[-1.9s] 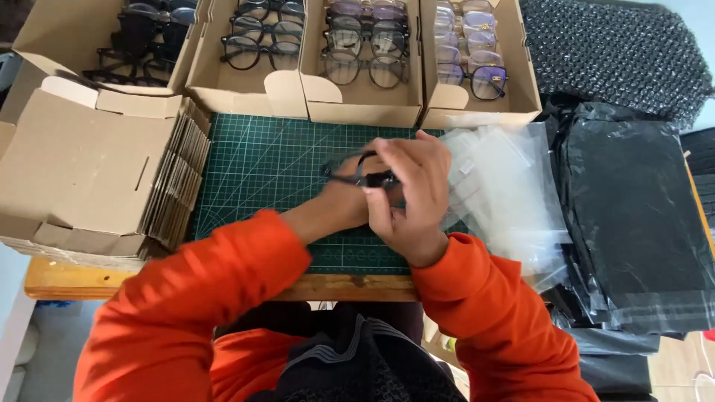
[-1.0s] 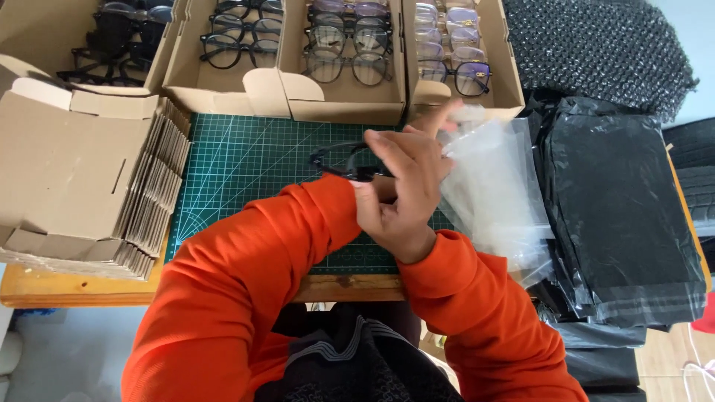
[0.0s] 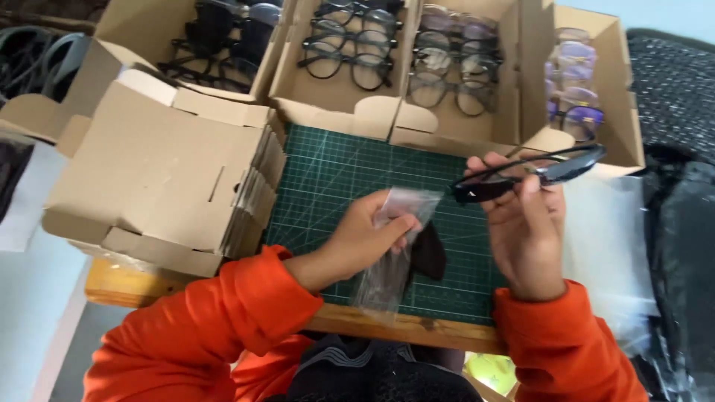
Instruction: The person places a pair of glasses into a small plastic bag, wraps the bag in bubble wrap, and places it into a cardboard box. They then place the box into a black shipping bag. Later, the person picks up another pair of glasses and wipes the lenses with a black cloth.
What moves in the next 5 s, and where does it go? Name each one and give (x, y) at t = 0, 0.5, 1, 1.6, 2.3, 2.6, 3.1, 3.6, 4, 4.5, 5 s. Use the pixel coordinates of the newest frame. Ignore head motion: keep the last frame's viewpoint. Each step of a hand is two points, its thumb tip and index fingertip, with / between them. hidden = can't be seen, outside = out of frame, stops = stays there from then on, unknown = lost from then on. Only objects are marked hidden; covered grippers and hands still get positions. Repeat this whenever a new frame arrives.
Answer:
black sunglasses: (530, 175) (524, 178) (517, 181) (492, 203) (489, 197) (478, 200) (422, 239) (404, 277) (414, 260) (412, 264) (409, 242)
small clear plastic bag: (393, 255) (406, 235) (393, 250) (390, 263) (396, 268) (407, 281) (412, 272) (403, 269) (414, 255) (410, 259) (404, 248)
left hand: (414, 217)/(417, 203) (414, 217)/(424, 194) (421, 215)/(428, 210) (434, 231)/(433, 217) (428, 237)/(431, 230) (433, 243)/(443, 231) (428, 226)/(437, 226) (429, 214)/(436, 208) (436, 230)/(438, 205) (441, 244)/(437, 193) (427, 216)/(422, 184)
right hand: (531, 183)/(521, 155) (527, 188)/(517, 156) (520, 189)/(510, 159) (475, 214)/(499, 174) (482, 203)/(572, 151) (464, 208)/(528, 154) (420, 250)/(445, 184) (413, 246)/(419, 227) (445, 211)/(447, 203) (447, 209)/(445, 202) (429, 239)/(429, 187)

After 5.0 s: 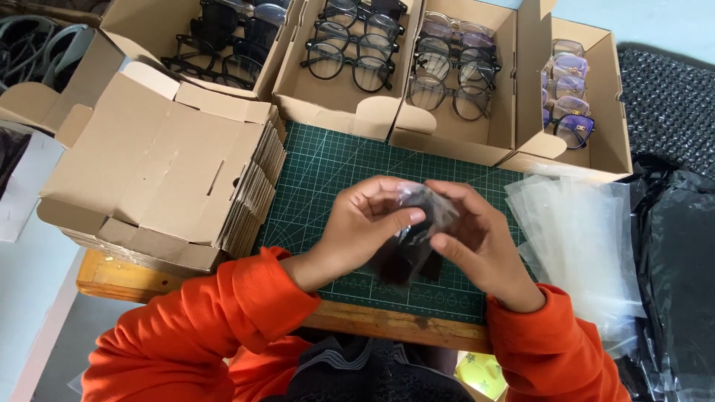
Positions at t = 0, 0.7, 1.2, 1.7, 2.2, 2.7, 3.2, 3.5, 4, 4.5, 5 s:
black sunglasses: (407, 240) (492, 213) (569, 218) (710, 241) (681, 223) (646, 225) (560, 217) (426, 225) (385, 233) (400, 256) hidden
small clear plastic bag: (409, 232) (493, 204) (574, 207) outside (687, 210) (655, 207) (562, 209) (422, 222) (388, 239) (400, 258) (395, 259)
black bubble wrap sheet: (669, 104) (669, 104) (669, 104) (669, 104) (666, 119) (599, 61) (425, 168) (425, 189) (425, 189) (420, 195) (408, 198)
left hand: (425, 214)/(420, 184) (425, 228)/(439, 203) (529, 232)/(533, 226) (656, 151)/(672, 136) (653, 125)/(646, 131) (563, 55)/(573, 67) (375, 234)/(380, 172) (373, 241)/(381, 202) (351, 228)/(359, 207) (359, 277)/(390, 243) (372, 272)/(381, 242)
right hand: (427, 237)/(427, 187) (490, 215)/(496, 179) (590, 223)/(605, 180) outside (700, 248)/outside (665, 237)/(687, 208) (559, 243)/(577, 216) (446, 240)/(441, 216) (406, 245)/(393, 229) (408, 251)/(413, 242) (404, 313)/(402, 256)

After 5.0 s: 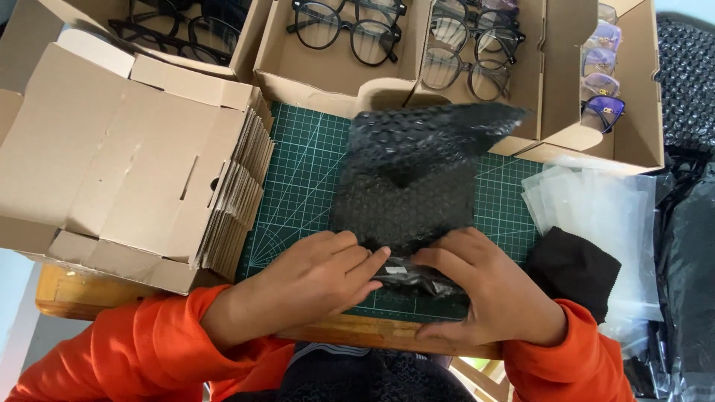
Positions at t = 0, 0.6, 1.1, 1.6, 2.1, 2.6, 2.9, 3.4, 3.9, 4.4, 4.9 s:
black bubble wrap sheet: (416, 195) (403, 193) (405, 195) (402, 194) (399, 214) (399, 213) (405, 214) (401, 220) (397, 232) (394, 227) (403, 256)
left hand: (378, 284)/(387, 251) (371, 265)/(356, 262) (382, 307)/(407, 269) (352, 272)/(403, 249) (372, 260)/(379, 243) (378, 249)/(374, 217) (374, 254)/(390, 226) (379, 273)/(391, 240) (379, 259)/(376, 219) (382, 289)/(388, 236) (374, 258)/(378, 223)
right hand: (416, 336)/(412, 267) (427, 260)/(424, 259) (433, 247)/(440, 238) (422, 283)/(420, 246) (426, 265)/(426, 243) (428, 251)/(442, 238) (430, 247)/(442, 221) (416, 283)/(421, 251) (429, 254)/(446, 230) (412, 276)/(413, 244) (424, 267)/(427, 238)

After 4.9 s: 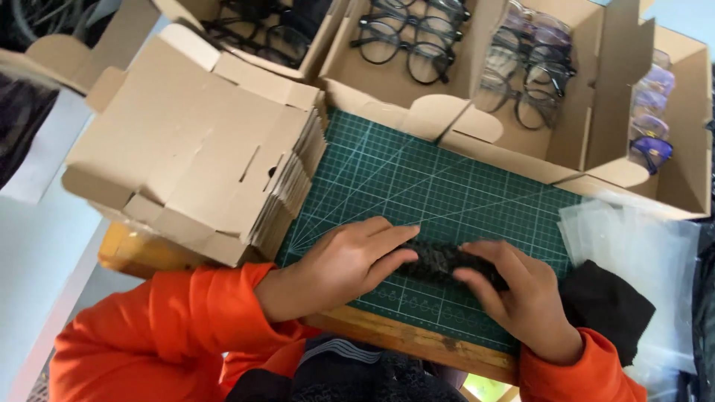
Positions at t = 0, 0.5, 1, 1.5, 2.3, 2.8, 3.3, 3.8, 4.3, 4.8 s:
black bubble wrap sheet: (438, 261) (414, 245) (419, 248) (435, 241) (553, 240) (538, 211) stops
small folding cardboard box: (195, 145) (195, 145) (180, 130) (177, 127) (437, 260) (425, 242) (421, 232) (425, 251) (421, 240) (418, 223)
left hand: (411, 259)/(418, 226) (335, 201)/(317, 158) (268, 189)/(264, 145) (241, 200)/(258, 169) (376, 353)/(399, 341) (352, 321)/(371, 261) (331, 285)/(350, 266) (365, 288)/(387, 203) (388, 300)/(400, 206) (376, 280)/(401, 213)
right hand: (456, 276)/(462, 248) (451, 274)/(451, 241) (452, 277)/(454, 245) (453, 271)/(471, 253) (534, 237)/(562, 235) (528, 259)/(531, 246) (493, 310)/(484, 268) (487, 312)/(491, 230) (478, 302)/(492, 231) (480, 286)/(488, 256)

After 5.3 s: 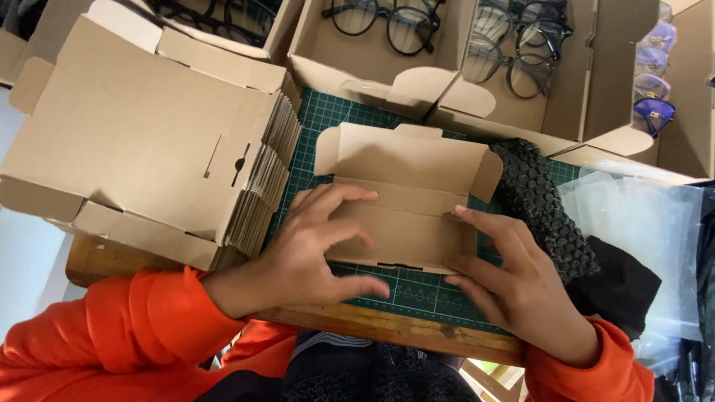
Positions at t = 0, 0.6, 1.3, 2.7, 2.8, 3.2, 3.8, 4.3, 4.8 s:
black bubble wrap sheet: (540, 207) (526, 190) (386, 227) (402, 248) (408, 248) (409, 244) (406, 236) (411, 248) hidden
small folding cardboard box: (406, 207) (405, 210) (399, 201) (413, 208) (417, 207) (420, 207) (420, 218) (419, 232) (405, 237)
left hand: (380, 277)/(365, 250) (375, 273)/(354, 262) (372, 275)/(332, 157) (375, 261)/(351, 239) (374, 253)/(352, 237) (347, 219)/(351, 202) (349, 220)/(357, 212) (323, 216)/(379, 217) (388, 276)/(363, 243)
right hand: (449, 280)/(455, 265) (510, 218)/(550, 175) (417, 242)/(415, 230) (459, 274)/(464, 257) (460, 273)/(485, 232) (459, 274)/(479, 229) (461, 254)/(525, 213) (467, 247)/(494, 211) (438, 289)/(430, 235)

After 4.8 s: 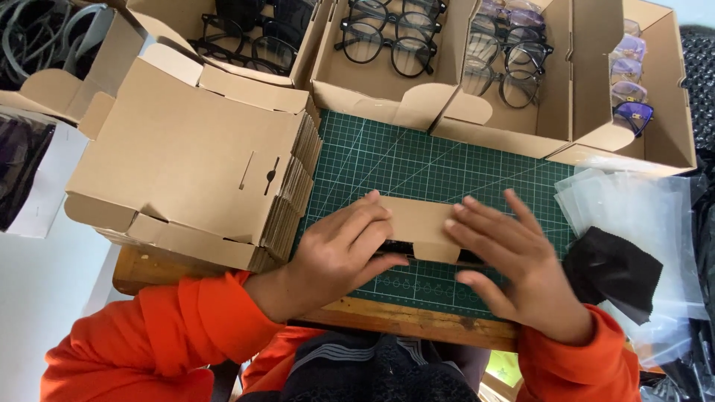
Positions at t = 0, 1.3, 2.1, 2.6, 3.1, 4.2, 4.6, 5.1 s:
small folding cardboard box: (425, 227) (466, 310) outside outside outside outside (520, 321) (487, 320)
black plastic shipping bag: hidden outside outside outside outside (464, 211) (409, 213) (407, 216)
left hand: (412, 263)/(388, 234) (421, 312)/(453, 324) outside outside outside (477, 355)/(526, 354) (466, 370)/(509, 366) (450, 347)/(473, 267)
right hand: (457, 273)/(447, 225) (480, 333)/(492, 265) outside outside outside outside/(555, 367) (495, 311)/(505, 281) (493, 322)/(469, 278)

